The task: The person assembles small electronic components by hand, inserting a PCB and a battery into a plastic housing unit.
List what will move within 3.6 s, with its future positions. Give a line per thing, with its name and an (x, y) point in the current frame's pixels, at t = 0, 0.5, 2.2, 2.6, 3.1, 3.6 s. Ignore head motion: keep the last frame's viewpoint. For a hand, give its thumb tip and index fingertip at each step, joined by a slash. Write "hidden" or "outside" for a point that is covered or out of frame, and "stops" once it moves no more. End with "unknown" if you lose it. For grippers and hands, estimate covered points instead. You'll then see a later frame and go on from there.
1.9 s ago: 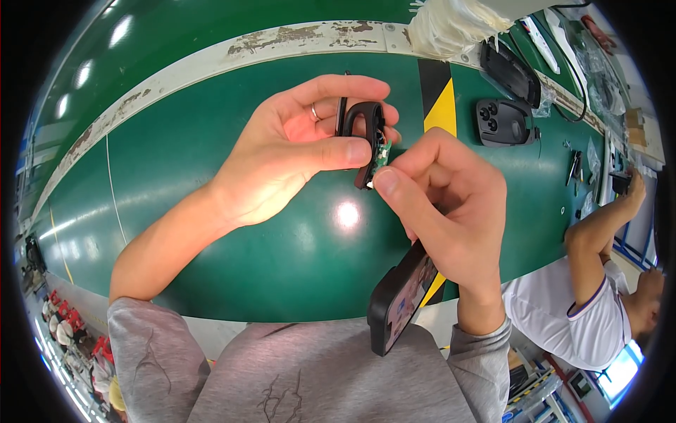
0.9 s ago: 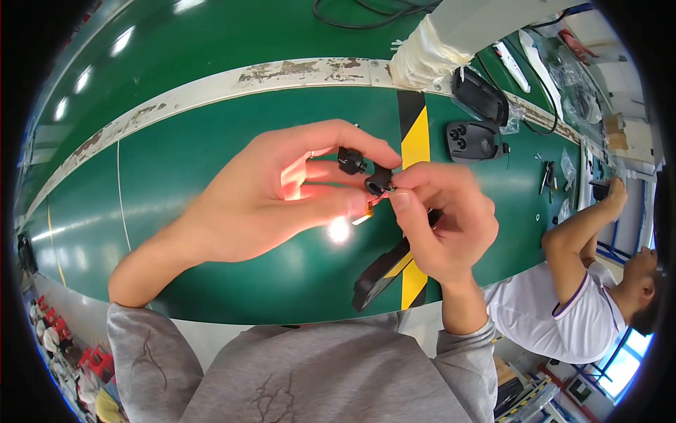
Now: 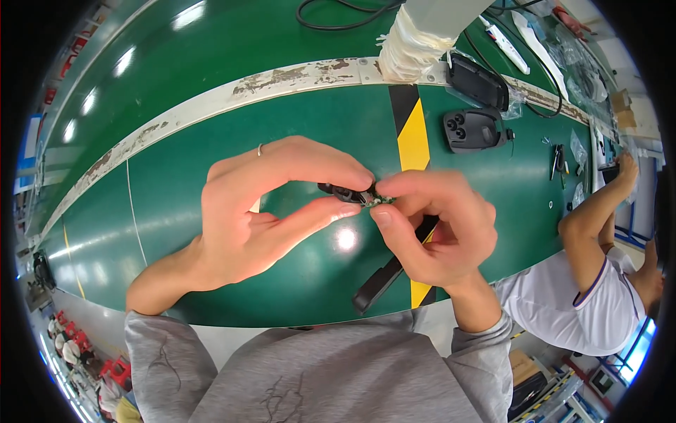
black plastic earpiece housing: (349, 192) (365, 183) (372, 187) (358, 208) (355, 211) (358, 222)
small green circuit board: (378, 200) (372, 202) (370, 215) (372, 208) (367, 210) (369, 223)
small silver battery with orange tape: (353, 212) (349, 211) (354, 225) (352, 226) (353, 235) (351, 237)
left hand: (342, 213)/(352, 181) (334, 203)/(347, 174) (337, 211)/(356, 194) (340, 211)/(358, 192) (340, 212)/(356, 192) (346, 221)/(358, 198)
right hand: (382, 203)/(393, 186) (383, 206)/(393, 200) (383, 213)/(392, 203) (382, 208)/(395, 202) (378, 208)/(390, 203) (379, 220)/(387, 217)

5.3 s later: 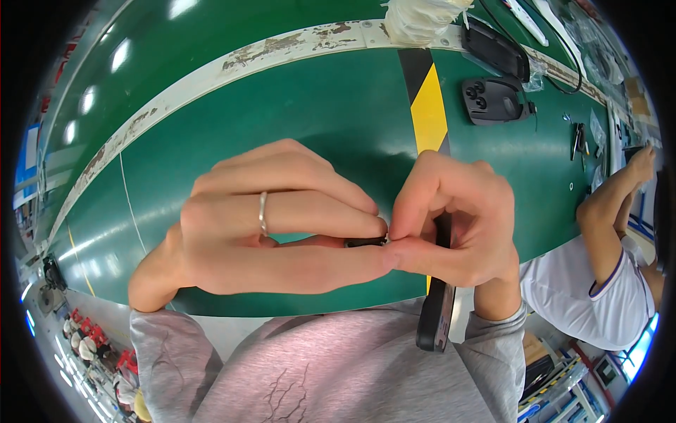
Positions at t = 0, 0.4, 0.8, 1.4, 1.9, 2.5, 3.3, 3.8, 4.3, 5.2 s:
black plastic earpiece housing: (365, 242) (383, 244) (379, 245) (378, 247) (388, 237) (370, 215) (399, 225) (402, 202) (392, 217) (390, 255)
small green circuit board: hidden (380, 247) (380, 248) (378, 250) (383, 232) (384, 214) (391, 218) (395, 220) hidden hidden
small silver battery with orange tape: hidden (324, 277) (333, 273) (331, 278) (332, 272) (350, 240) (350, 222) (351, 210) (340, 222) (362, 279)
smartphone in black case: (438, 288) (463, 286) (464, 291) (455, 295) (456, 300) (431, 287) (439, 294) (424, 282) (418, 285) (408, 291)
left hand: (360, 259)/(373, 253) (355, 261)/(345, 247) (356, 259)/(350, 245) (353, 247)/(360, 243) (351, 233)/(360, 223) (355, 209)/(364, 189) (356, 234)/(361, 236) (365, 246)/(387, 192) (373, 256)/(386, 214) (374, 281)/(389, 262)
right hand: (381, 261)/(410, 234) (411, 244)/(401, 209) (396, 249)/(388, 233) (392, 253)/(391, 240) (409, 221)/(383, 233) (406, 213)/(404, 198) (394, 243)/(393, 220) (398, 228)/(408, 200) (382, 241)/(386, 218) (374, 267)/(381, 243)

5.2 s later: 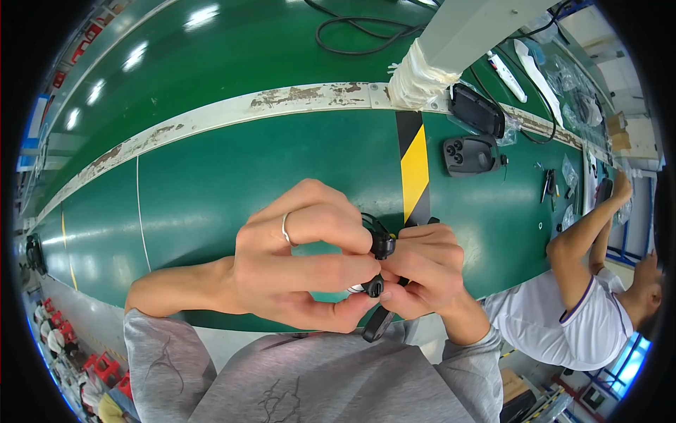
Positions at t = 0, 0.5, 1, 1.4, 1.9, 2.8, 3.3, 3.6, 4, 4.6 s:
black plastic earpiece housing: (378, 270) (371, 250) (370, 225) (363, 222) (372, 222) (371, 233) (370, 242) (373, 245) (372, 249) (368, 249)
small green circuit board: hidden hidden (389, 233) (386, 229) (406, 222) (393, 239) (380, 244) (381, 246) hidden hidden
small silver battery with orange tape: (356, 288) (342, 260) (363, 251) (370, 249) (384, 246) (371, 254) (361, 258) (359, 260) (361, 263) (369, 271)
smartphone in black case: (391, 301) (392, 293) (406, 297) (401, 294) (414, 303) (401, 296) (390, 290) (391, 291) (399, 293) (399, 301)
left hand: (366, 288)/(380, 269) (360, 273)/(355, 251) (360, 239)/(367, 208) (360, 239)/(372, 216) (354, 233)/(367, 207) (346, 232)/(363, 217) (357, 246)/(367, 230) (358, 250)/(371, 231) (362, 256)/(368, 235) (359, 260)/(367, 226)
right hand: (364, 283)/(371, 263) (371, 271)/(375, 253) (392, 245)/(393, 231) (395, 230)/(401, 223) (415, 230)/(416, 217) (392, 242)/(401, 228) (380, 243)/(393, 237) (382, 241)/(393, 236) (384, 245)/(391, 240) (379, 254)/(389, 245)

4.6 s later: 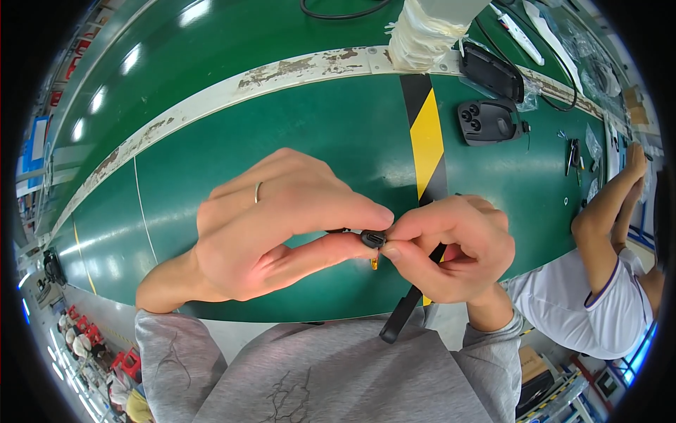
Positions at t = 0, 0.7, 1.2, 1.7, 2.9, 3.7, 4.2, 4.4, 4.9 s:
black plastic earpiece housing: (371, 238) (377, 256) (369, 259) (364, 267) hidden (399, 288) (397, 282) (399, 276) (379, 255)
small green circuit board: hidden (383, 255) hidden hidden hidden hidden (389, 269) (388, 262) (376, 231)
small silver battery with orange tape: (374, 262) (371, 278) (373, 281) (369, 282) (363, 297) (392, 299) (391, 296) (394, 289) (379, 280)
smartphone in black case: (411, 296) (408, 303) (415, 305) (421, 309) (428, 311) (468, 304) (476, 295) (473, 307) (470, 310)
left hand: (362, 250)/(366, 211) (360, 267)/(356, 246) (359, 283)/(332, 268) (350, 279)/(338, 262) (359, 288)/(360, 263) (365, 288)/(381, 258) (360, 297)/(365, 255) (363, 285)/(369, 250) (358, 269)/(364, 253)
right hand: (387, 241)/(397, 230) (384, 252)/(399, 243) (380, 261)/(396, 250) (378, 266)/(393, 256) (373, 278)/(386, 237) (382, 261)/(377, 288) (408, 262)/(387, 286) (402, 263)/(381, 274) (385, 249)/(380, 255)

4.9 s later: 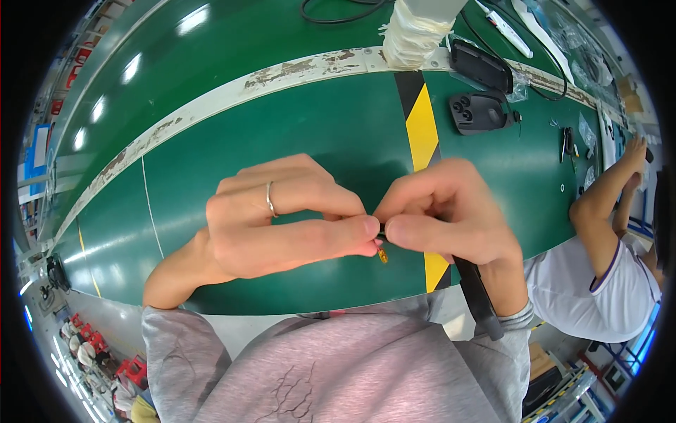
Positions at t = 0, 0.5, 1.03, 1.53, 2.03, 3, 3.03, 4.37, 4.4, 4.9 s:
black plastic earpiece housing: (381, 231) (368, 175) (369, 187) (350, 191) (346, 186) (351, 201) (350, 204) hidden hidden hidden
small green circuit board: (378, 206) (364, 173) (363, 194) (351, 203) (349, 201) hidden hidden hidden hidden hidden
small silver battery with orange tape: (382, 255) (362, 194) hidden hidden hidden hidden hidden hidden hidden hidden
smartphone in black case: (473, 290) (393, 234) stops
left hand: (363, 245)/(368, 226) (338, 191)/(338, 176) (338, 206)/(337, 197) (352, 219)/(330, 171) (345, 217)/(323, 181) (339, 210)/(319, 170) (340, 211)/(319, 173) (349, 231)/(340, 218) (349, 234)/(342, 224) (356, 267)/(349, 261)
right hand: (387, 224)/(383, 234) (388, 174)/(384, 164) (388, 194)/(370, 161) (361, 207)/(362, 187) (352, 213)/(357, 184) (366, 197)/(363, 182) (365, 198)/(365, 182) (364, 227)/(367, 209) (364, 232)/(365, 212) (368, 269)/(362, 237)

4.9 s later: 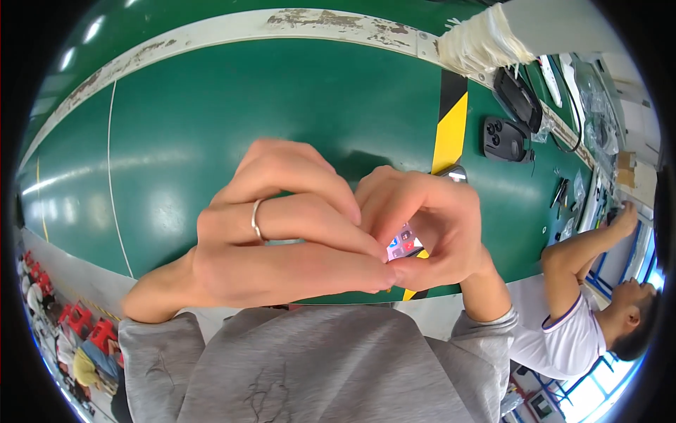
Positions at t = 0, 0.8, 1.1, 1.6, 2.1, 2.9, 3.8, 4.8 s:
black plastic earpiece housing: hidden (383, 279) (360, 237) (374, 216) (378, 216) (374, 234) (381, 217) (356, 230)
small green circuit board: hidden hidden (358, 218) (366, 217) (373, 225) hidden (377, 218) (357, 197)
small silver battery with orange tape: hidden (395, 276) (379, 238) (386, 236) (373, 251) (385, 250) (383, 235) (396, 193)
left hand: (365, 279)/(367, 276) (354, 268)/(371, 246) (333, 240)/(329, 212) (345, 232)/(343, 216) (346, 229)/(345, 214) (354, 237)/(361, 212) (345, 226)/(356, 208) (348, 209)/(364, 182)
right hand: (379, 284)/(382, 247) (387, 257)/(389, 214) (395, 254)/(408, 214) (388, 233)/(414, 228) (385, 247)/(400, 243) (384, 229)/(400, 220) (376, 222)/(404, 220) (391, 210)/(406, 182)

